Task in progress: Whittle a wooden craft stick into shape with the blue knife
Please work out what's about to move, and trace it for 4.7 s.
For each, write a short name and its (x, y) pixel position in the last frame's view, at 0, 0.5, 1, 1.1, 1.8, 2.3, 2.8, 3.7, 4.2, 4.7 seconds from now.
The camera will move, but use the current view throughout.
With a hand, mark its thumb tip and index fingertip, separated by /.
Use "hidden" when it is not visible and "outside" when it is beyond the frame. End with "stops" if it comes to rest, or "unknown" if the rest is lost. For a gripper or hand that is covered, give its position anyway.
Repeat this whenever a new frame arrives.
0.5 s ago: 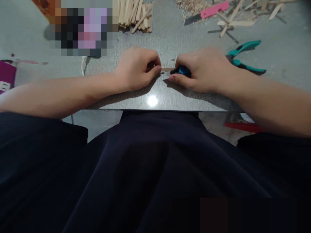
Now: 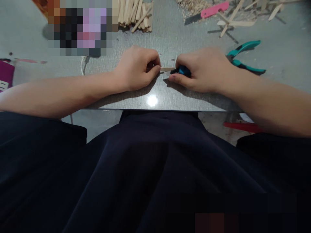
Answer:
left hand: (159, 71)/(158, 71) (162, 71)/(157, 72) (160, 71)/(157, 71) (160, 72)/(157, 72) (161, 72)/(156, 72) (162, 73)/(157, 74) (164, 74)/(160, 74) (163, 77)/(159, 79) (165, 75)/(159, 78) (163, 74)/(158, 77)
right hand: (167, 77)/(166, 74) (167, 76)/(170, 75) (165, 77)/(172, 75) stops

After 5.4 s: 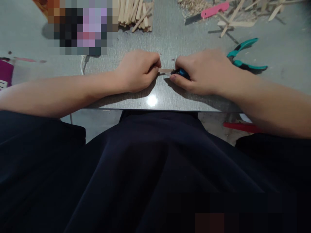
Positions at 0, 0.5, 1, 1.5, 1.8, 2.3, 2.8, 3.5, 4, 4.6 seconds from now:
left hand: (155, 69)/(159, 72) (155, 72)/(160, 71) (155, 69)/(161, 71) (158, 70)/(162, 70) (159, 70)/(162, 69) (161, 72)/(167, 69) (158, 72)/(162, 71) (157, 74)/(163, 73) stops
right hand: (168, 77)/(170, 76) (163, 74)/(163, 74) (158, 72)/(167, 75) (160, 74)/(167, 75) (162, 73)/(169, 77) (161, 75)/(167, 77) (163, 77)/(165, 74) (162, 77)/(169, 78) (160, 79)/(171, 79) (160, 81)/(171, 80)

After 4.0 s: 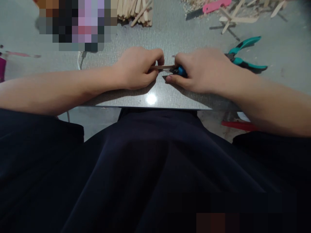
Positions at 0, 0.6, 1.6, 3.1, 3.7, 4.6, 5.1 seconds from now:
left hand: (157, 71)/(163, 68) (157, 72)/(163, 69) (158, 70)/(163, 67) (159, 77)/(167, 70) (160, 77)/(168, 71) (160, 72)/(163, 69) (157, 72)/(163, 68)
right hand: (159, 77)/(171, 76) (160, 79)/(171, 77) (163, 79)/(171, 73) (163, 80)/(170, 74) stops

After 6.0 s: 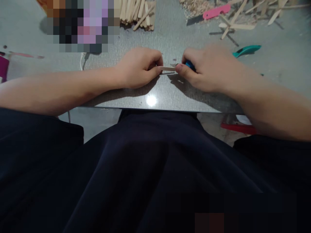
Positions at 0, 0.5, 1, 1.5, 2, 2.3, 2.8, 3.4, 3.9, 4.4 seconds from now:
blue utility knife: (189, 65) (185, 69) (182, 69) (186, 66) (185, 67) (184, 69) (184, 71) stops
right hand: (171, 65)/(178, 72) (170, 71)/(173, 71) (168, 72)/(167, 69) (173, 68)/(169, 65) (167, 71)/(174, 69) (166, 72)/(173, 72) (166, 75)/(173, 74) (165, 77)/(171, 72) stops

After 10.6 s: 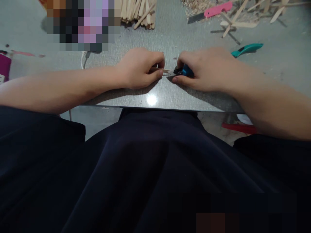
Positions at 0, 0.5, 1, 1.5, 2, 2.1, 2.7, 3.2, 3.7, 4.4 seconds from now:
blue utility knife: (186, 71) (185, 70) (185, 70) (182, 71) (179, 72) (178, 72) (178, 70) (179, 69) (183, 70) (183, 71)
left hand: (164, 73)/(163, 74) (160, 67)/(160, 73) (157, 67)/(161, 68) (163, 67)/(163, 70) (161, 67)/(161, 69) (161, 68)/(161, 69) (159, 68)/(160, 69) (160, 69)/(160, 70) (158, 69)/(160, 71) (164, 72)/(163, 74)
right hand: (169, 79)/(172, 73) (170, 75)/(175, 71) (171, 70)/(177, 73) (166, 71)/(176, 74) (164, 73)/(169, 74) (163, 73)/(169, 73) (165, 73)/(175, 72) (166, 71)/(172, 72) (168, 72)/(173, 74) (164, 75)/(175, 75)

